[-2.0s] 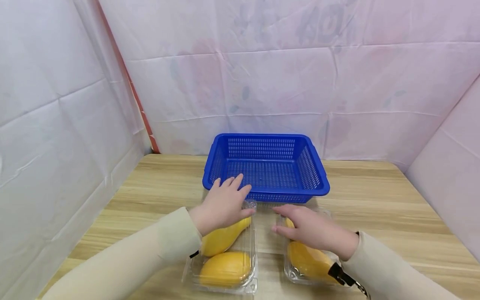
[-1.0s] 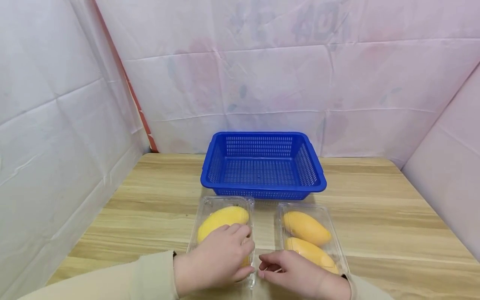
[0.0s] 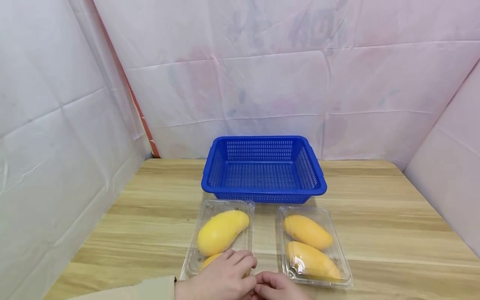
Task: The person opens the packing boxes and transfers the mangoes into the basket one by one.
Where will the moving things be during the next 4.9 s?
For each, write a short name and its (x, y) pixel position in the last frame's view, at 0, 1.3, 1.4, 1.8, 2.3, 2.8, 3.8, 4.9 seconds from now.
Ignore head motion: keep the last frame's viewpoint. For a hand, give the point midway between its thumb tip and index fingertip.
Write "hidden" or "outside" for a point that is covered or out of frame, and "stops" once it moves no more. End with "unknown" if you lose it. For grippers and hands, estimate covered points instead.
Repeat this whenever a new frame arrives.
clear plastic clamshell box: (220, 246) (220, 242) (220, 242) (220, 241) (220, 242) (221, 241) (228, 243) (232, 244)
curved yellow mango: (222, 232) (222, 232) (222, 232) (222, 232) (222, 232) (224, 226) (232, 229) (234, 230)
plump orange-yellow mango: (217, 266) (217, 266) (217, 266) (217, 266) (217, 266) (225, 258) (234, 264) (231, 271)
left hand: (262, 294) (258, 290) (258, 291) (259, 291) (257, 290) (257, 286) (250, 291) (242, 281)

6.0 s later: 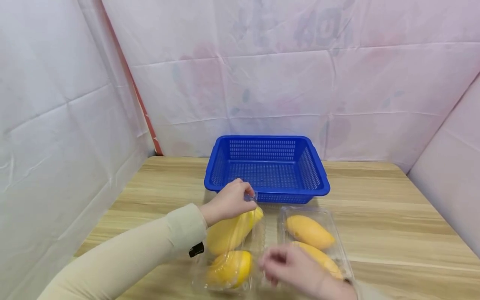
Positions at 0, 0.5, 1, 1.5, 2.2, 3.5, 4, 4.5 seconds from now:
curved yellow mango: (233, 229) (233, 230) (234, 231) (235, 230) (235, 231) (237, 229) (241, 229) (245, 232)
plump orange-yellow mango: (229, 269) (228, 269) (229, 268) (230, 267) (231, 269) (235, 269) (238, 271) (243, 273)
left hand: (261, 204) (261, 204) (263, 204) (263, 203) (264, 203) (264, 201) (256, 191) (230, 179)
right hand: (270, 256) (264, 200) (265, 200) (265, 200) (266, 201) (266, 201) (275, 206) (280, 210)

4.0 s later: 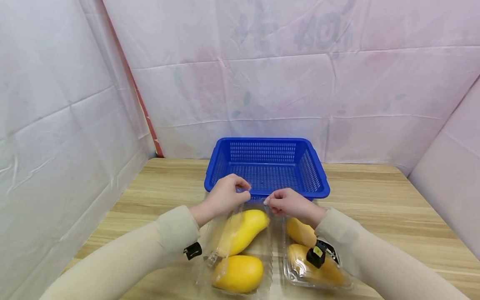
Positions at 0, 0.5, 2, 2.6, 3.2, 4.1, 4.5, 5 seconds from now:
clear plastic clamshell box: (237, 248) (234, 247) (217, 249) stops
left hand: (257, 194) (231, 181) (174, 203) (174, 215) (191, 200) (263, 234) stops
right hand: (275, 208) (280, 212) (287, 218) (286, 215) (319, 205) (325, 183) stops

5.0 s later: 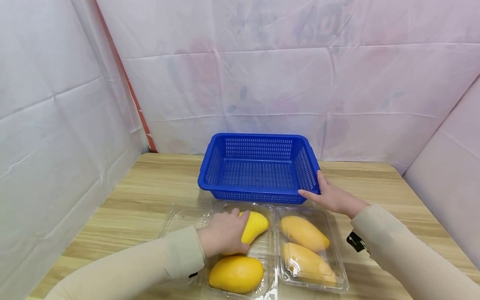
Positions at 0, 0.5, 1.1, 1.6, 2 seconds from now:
curved yellow mango: (242, 231) (244, 229) (247, 223) (251, 207) hidden
left hand: (256, 231) (256, 230) (257, 225) (260, 210) unknown

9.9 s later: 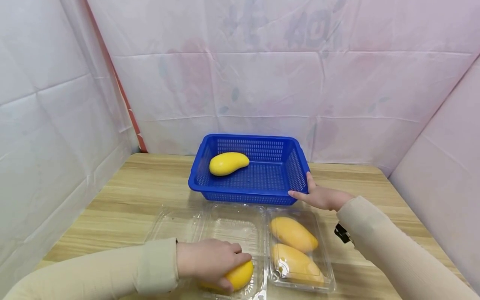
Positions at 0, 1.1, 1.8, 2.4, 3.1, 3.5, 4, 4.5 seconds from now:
plump orange-yellow mango: (227, 274) (230, 262) (225, 253) (222, 247) (220, 236) (220, 230) (219, 225) (219, 220)
left hand: (249, 280) (250, 267) (243, 257) (239, 252) (239, 240) (239, 235) (239, 231) (238, 224)

